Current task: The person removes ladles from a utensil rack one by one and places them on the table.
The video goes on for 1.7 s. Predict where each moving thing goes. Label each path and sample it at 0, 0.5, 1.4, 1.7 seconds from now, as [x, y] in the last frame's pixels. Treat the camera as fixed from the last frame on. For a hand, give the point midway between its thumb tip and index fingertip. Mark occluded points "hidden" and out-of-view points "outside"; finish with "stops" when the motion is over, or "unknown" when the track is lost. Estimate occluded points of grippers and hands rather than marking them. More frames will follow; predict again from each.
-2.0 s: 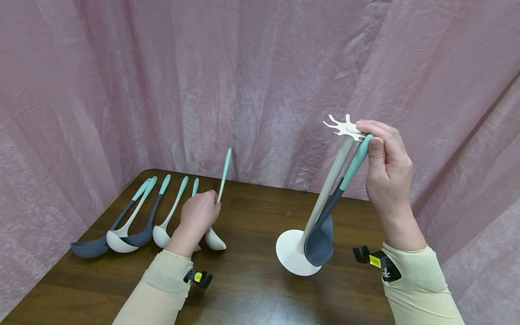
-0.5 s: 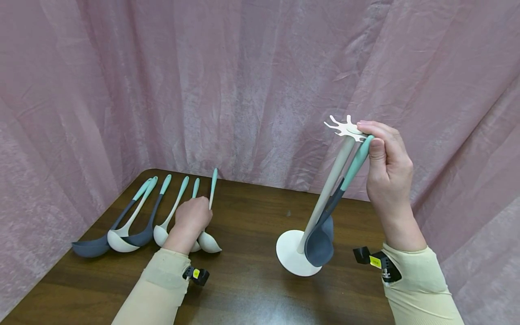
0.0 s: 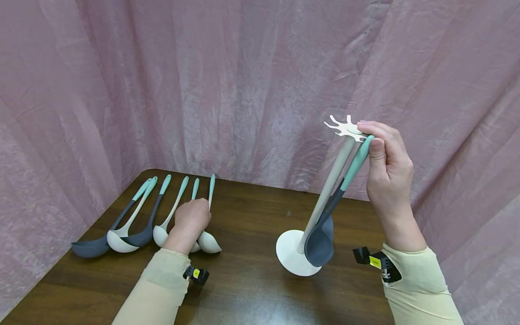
left hand: [207, 216] [206, 218] [206, 212] [209, 202]

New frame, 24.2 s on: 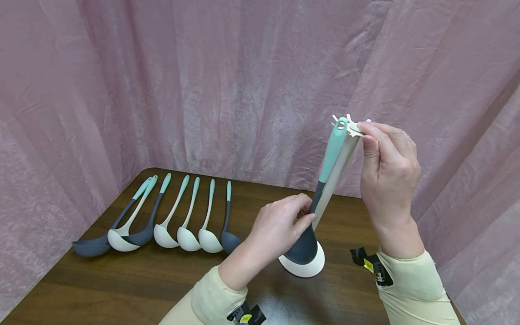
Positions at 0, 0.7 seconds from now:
dark gray ladle with mint handle: [318, 194] [299, 182]
left hand: [311, 215] [294, 205]

